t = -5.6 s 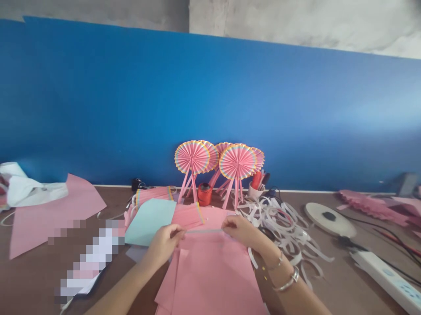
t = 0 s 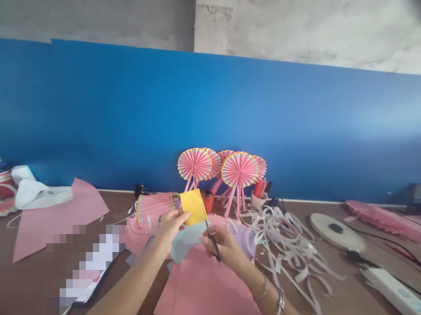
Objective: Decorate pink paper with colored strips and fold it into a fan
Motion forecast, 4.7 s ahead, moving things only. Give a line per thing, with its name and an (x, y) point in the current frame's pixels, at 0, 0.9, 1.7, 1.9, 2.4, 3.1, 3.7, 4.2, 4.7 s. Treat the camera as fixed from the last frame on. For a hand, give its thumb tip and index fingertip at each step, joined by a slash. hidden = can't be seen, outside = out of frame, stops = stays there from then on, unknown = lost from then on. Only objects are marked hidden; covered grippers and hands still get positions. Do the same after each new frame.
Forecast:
yellow paper piece: (193, 207) (192, 206) (193, 206) (192, 209) (197, 215) (198, 217) (200, 221) (200, 221) (193, 215)
left hand: (191, 213)/(192, 216) (191, 213)/(192, 215) (192, 214)/(192, 215) (190, 209)/(192, 214) (195, 215)/(196, 222) (196, 217)/(197, 224) (199, 219)/(198, 229) (199, 220)/(200, 228) (193, 213)/(194, 220)

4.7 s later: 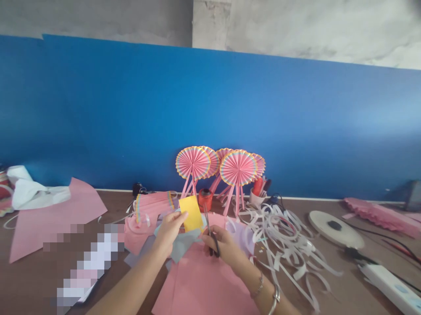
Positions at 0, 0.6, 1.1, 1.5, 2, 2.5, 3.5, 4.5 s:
yellow paper piece: (191, 214) (189, 211) (189, 211) (189, 211) (188, 211) (189, 211) (194, 216) (199, 223)
left hand: (191, 212)/(192, 219) (190, 211)/(191, 213) (190, 211)/(191, 213) (191, 211)/(191, 213) (190, 211)/(191, 213) (189, 211)/(190, 213) (194, 215)/(195, 218) (201, 222)/(201, 227)
right hand: (201, 237)/(205, 240) (197, 246)/(201, 245) (197, 245)/(201, 244) (197, 245)/(202, 245) (198, 245)/(202, 245) (197, 245)/(203, 245) (197, 242)/(204, 242) (199, 239)/(206, 240)

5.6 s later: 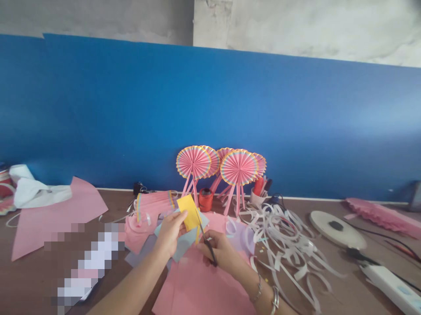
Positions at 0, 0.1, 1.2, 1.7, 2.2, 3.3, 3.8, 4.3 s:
yellow paper piece: (188, 213) (188, 213) (188, 212) (188, 212) (190, 214) (198, 223) stops
left hand: (191, 212)/(191, 215) (191, 212)/(191, 215) (191, 212)/(191, 215) (191, 212)/(190, 215) (192, 212)/(192, 216) (200, 221)/(201, 226) (201, 222)/(201, 227) (202, 224)/(203, 228)

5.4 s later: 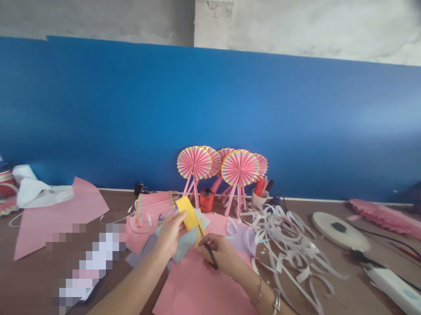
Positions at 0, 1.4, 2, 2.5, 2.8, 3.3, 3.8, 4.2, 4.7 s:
yellow paper piece: (187, 213) (187, 213) (187, 212) (189, 214) (189, 214) (192, 217) (196, 221) (196, 221) (199, 226)
left hand: (189, 212)/(190, 214) (189, 212)/(190, 214) (189, 212)/(190, 214) (190, 214)/(193, 215) (191, 214)/(192, 216) (195, 216)/(196, 219) (199, 218)/(200, 223) (199, 219)/(201, 223) (203, 224)/(204, 229)

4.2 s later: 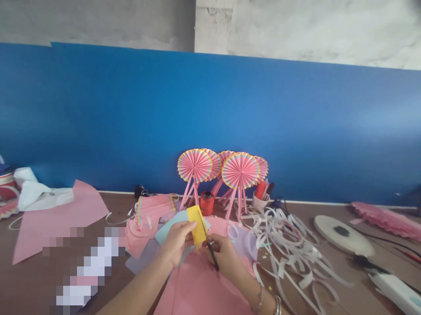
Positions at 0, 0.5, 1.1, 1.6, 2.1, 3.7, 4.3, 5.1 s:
yellow paper piece: (197, 225) (200, 229) (181, 219) (177, 221) (173, 224) stops
black-handled scissors: (209, 244) (211, 244) (239, 238) (237, 233) (246, 240) hidden hidden hidden
light blue paper sheet: (172, 224) (172, 224) (172, 224) (188, 236) (177, 225) (178, 232) stops
yellow paper strip: hidden hidden (198, 235) (198, 235) (198, 235) (206, 229) (205, 241) (197, 254)
left hand: (200, 222)/(202, 227) (204, 228)/(205, 233) (179, 227)/(183, 222) (186, 240)/(191, 216) (186, 248)/(195, 228) outside/(217, 310) (195, 306)/outside (180, 242)/(185, 254)
right hand: (199, 249)/(202, 250) (202, 250)/(204, 248) (242, 241)/(242, 237) (246, 236)/(238, 232) (206, 239)/(204, 232) (211, 226)/(216, 233) (212, 239)/(215, 244) (213, 251)/(216, 256)

